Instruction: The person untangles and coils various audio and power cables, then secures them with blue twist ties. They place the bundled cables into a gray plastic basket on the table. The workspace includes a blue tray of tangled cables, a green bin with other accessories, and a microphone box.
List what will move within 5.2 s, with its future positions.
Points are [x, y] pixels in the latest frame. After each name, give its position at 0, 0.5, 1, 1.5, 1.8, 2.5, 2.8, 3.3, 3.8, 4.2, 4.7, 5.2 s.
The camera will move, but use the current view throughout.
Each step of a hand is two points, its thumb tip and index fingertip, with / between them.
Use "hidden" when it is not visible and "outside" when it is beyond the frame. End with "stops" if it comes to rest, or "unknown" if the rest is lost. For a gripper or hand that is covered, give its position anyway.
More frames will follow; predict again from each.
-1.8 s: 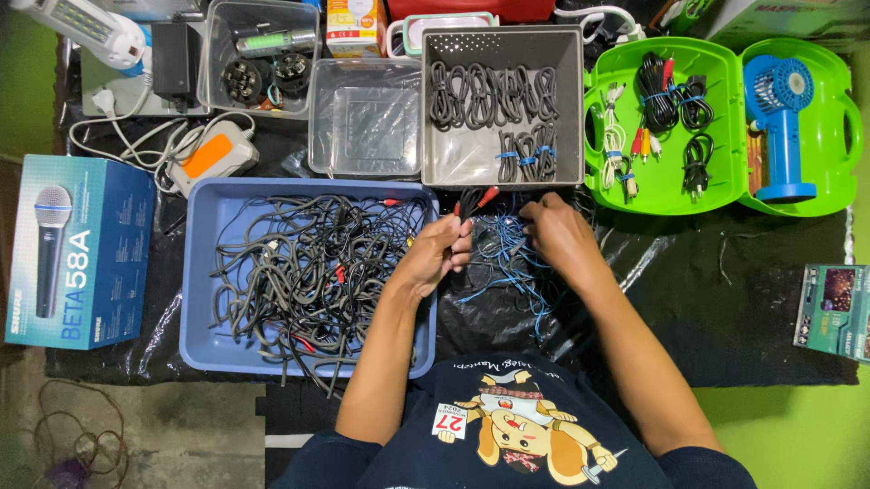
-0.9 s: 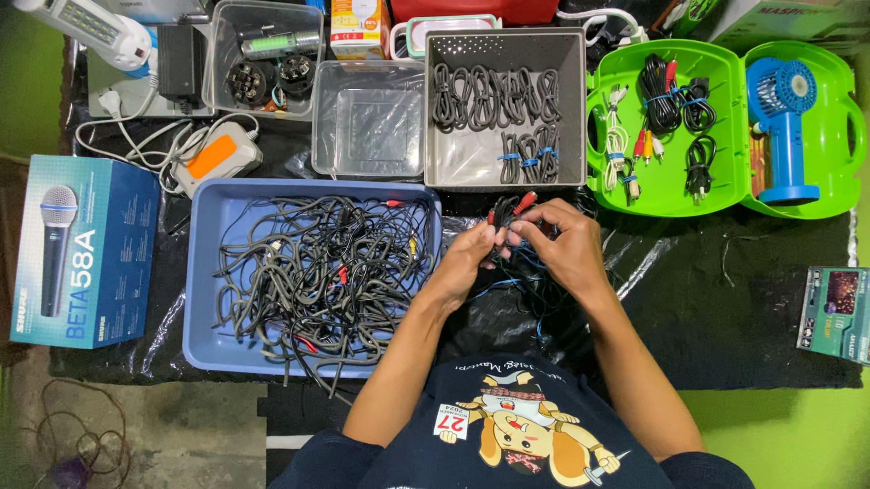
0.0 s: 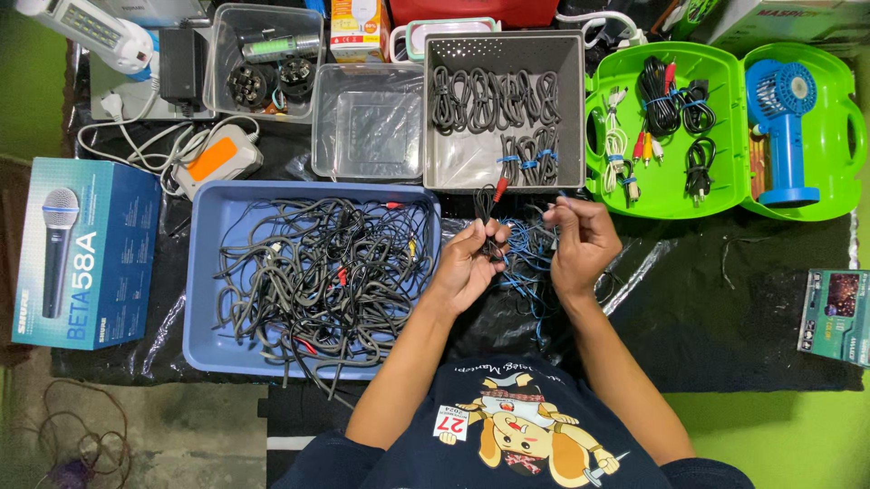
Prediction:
black audio cable with red plugs: [488, 217] [486, 210] [509, 208] [510, 211] [502, 211] [547, 263] [545, 268] [517, 251] [511, 224] [511, 229] [529, 245] [526, 255]
blue twist tie: [544, 211] [510, 221] [495, 226] [490, 220] [496, 226] [536, 250] [532, 253] [508, 224] [498, 229] [508, 238] [520, 240] [517, 244]
left hand: [482, 224]/[490, 233] [482, 221]/[491, 231] [496, 227]/[507, 215] [483, 216]/[504, 229] [480, 215]/[499, 214] [526, 264]/[527, 257] [528, 266]/[528, 263] [505, 228]/[502, 232] [493, 219]/[494, 225] [495, 224]/[495, 221] [511, 247]/[512, 239] [514, 250]/[516, 241]
right hand: [565, 201]/[564, 200] [533, 212]/[526, 198] [502, 224]/[501, 223] [499, 226]/[511, 224] [508, 231]/[505, 229] [544, 237]/[543, 241] [545, 247]/[543, 244] [524, 225]/[523, 217] [514, 242]/[513, 231] [525, 246]/[522, 240] [534, 236]/[529, 223] [532, 248]/[523, 237]

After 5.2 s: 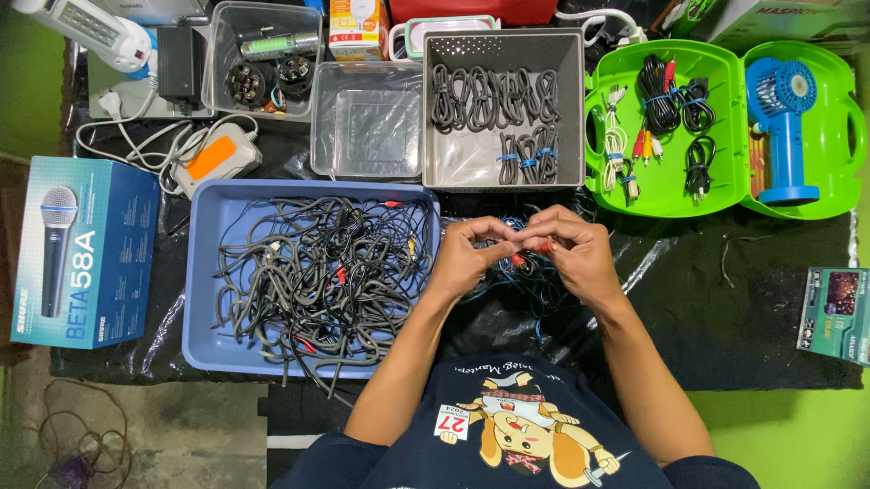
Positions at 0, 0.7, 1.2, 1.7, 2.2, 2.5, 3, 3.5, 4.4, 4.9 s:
black audio cable with red plugs: [526, 253] [528, 260] [523, 260] [527, 258] [528, 251] [523, 250] [522, 254] [522, 250] [515, 232] [519, 235]
left hand: [514, 247]/[516, 238] [519, 249]/[517, 242] [516, 248]/[517, 239] [515, 251]/[513, 245] [511, 241]/[506, 236] [505, 239]/[498, 238] [504, 239]/[497, 238] [502, 231]/[501, 227] [505, 234]/[507, 231] [497, 239]/[505, 235]
right hand: [532, 246]/[523, 234] [522, 246]/[517, 227] [526, 237]/[522, 236] [519, 233]/[522, 237] [541, 248]/[524, 235] [529, 247]/[516, 236] [518, 240]/[521, 228] [520, 230]/[526, 221] [528, 221]/[524, 227] [535, 217]/[527, 223]

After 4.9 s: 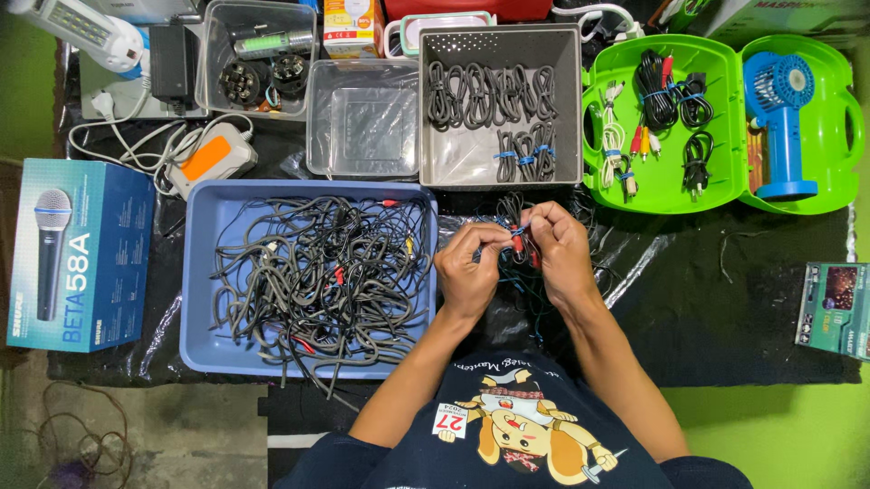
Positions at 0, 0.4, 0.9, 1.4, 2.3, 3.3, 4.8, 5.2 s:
black audio cable with red plugs: [517, 234] [511, 230] [510, 230] [508, 229] [522, 227] [549, 219] [649, 169] [644, 169]
blue twist tie: [518, 231] [510, 225] [509, 225] [504, 220] [518, 223] [546, 216] hidden hidden
left hand: [495, 238]/[503, 234] [493, 227]/[492, 224] [497, 223]/[496, 225] [491, 221]/[488, 223] [514, 230]/[515, 219] [519, 227]/[520, 204] [504, 233]/[509, 224] [501, 236]/[508, 225]
right hand: [533, 215]/[525, 222] [528, 219]/[522, 222] [520, 222]/[522, 222] [517, 221]/[521, 218] [522, 224]/[527, 216] [554, 222]/[555, 222] [653, 170]/[666, 163] [646, 171]/[652, 167]

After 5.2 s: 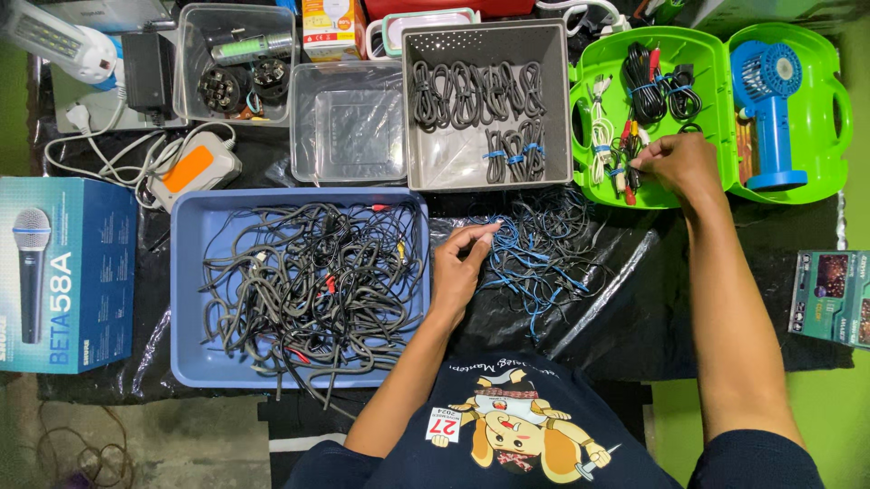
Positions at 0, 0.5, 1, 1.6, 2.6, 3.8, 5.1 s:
thick gray cable: hidden hidden hidden [273, 229] [258, 216] [448, 232] [492, 253]
left hand: [490, 239]/[498, 227] [479, 251]/[486, 242] [312, 237]/[315, 228] [260, 242]/[251, 232] [219, 233]/[211, 231] [402, 203]/[401, 201] [475, 244]/[472, 240]
right hand: [636, 165]/[642, 162] [634, 168]/[646, 155] [657, 164]/[666, 156] [585, 197]/[584, 190] [578, 217]/[580, 212] [523, 224]/[487, 249] [511, 259]/[508, 261]

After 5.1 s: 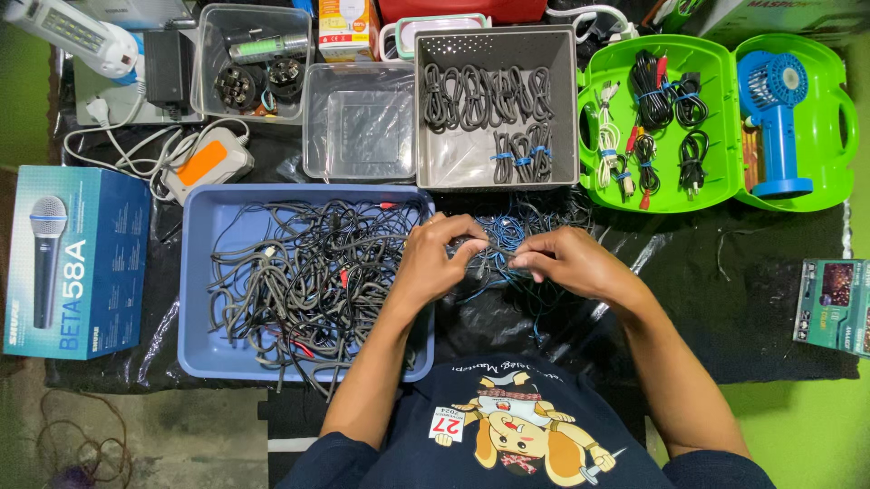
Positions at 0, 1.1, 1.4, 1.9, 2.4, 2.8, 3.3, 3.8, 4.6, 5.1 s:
thick gray cable: [500, 253] [504, 251] [502, 251] [500, 235] [501, 244] [507, 244] [513, 241] [517, 249] [508, 212] [482, 218]
left hand: [483, 243]/[481, 239] [485, 259]/[495, 251] [473, 254]/[482, 247] [459, 243]/[470, 239] [478, 253]/[495, 245] [472, 249]/[489, 243] [475, 244]/[484, 239] [480, 261]/[494, 241] [482, 214]/[501, 222] [459, 204]/[478, 211]
right hand: [519, 259]/[515, 262] [521, 255]/[520, 250] [522, 258]/[522, 256] [525, 240]/[525, 237] [502, 253]/[506, 249] [524, 246]/[528, 241] [540, 245]/[542, 242] [545, 250]/[544, 246] [539, 224]/[541, 216] [507, 239]/[505, 227]

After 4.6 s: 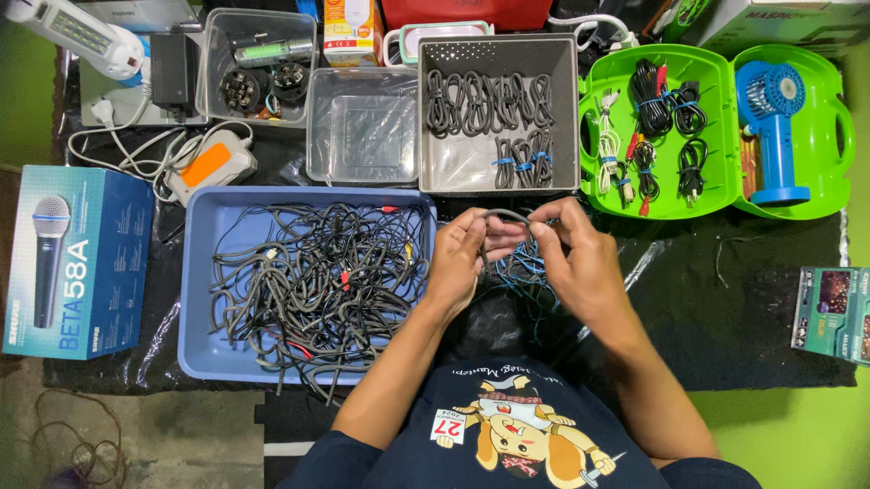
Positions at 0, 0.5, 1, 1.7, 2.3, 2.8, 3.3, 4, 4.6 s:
thick gray cable: [506, 215] [481, 220] [482, 222] [478, 230] [461, 235] [491, 240] [508, 230] [519, 238] [506, 222]
left hand: [481, 217]/[499, 224] [457, 207]/[477, 213] [453, 202]/[473, 206] [472, 202]/[485, 220] [406, 192]/[444, 213] [481, 196]/[483, 218] [495, 208]/[509, 235] [526, 241]/[532, 252] [499, 211]/[519, 231]
right hand: [536, 226]/[539, 218] [506, 241]/[503, 229] [495, 251]/[502, 229] [506, 242]/[507, 236] [485, 275]/[480, 252] [517, 254]/[509, 243] [522, 238]/[512, 229] [522, 239]/[517, 229] [532, 215]/[521, 193]

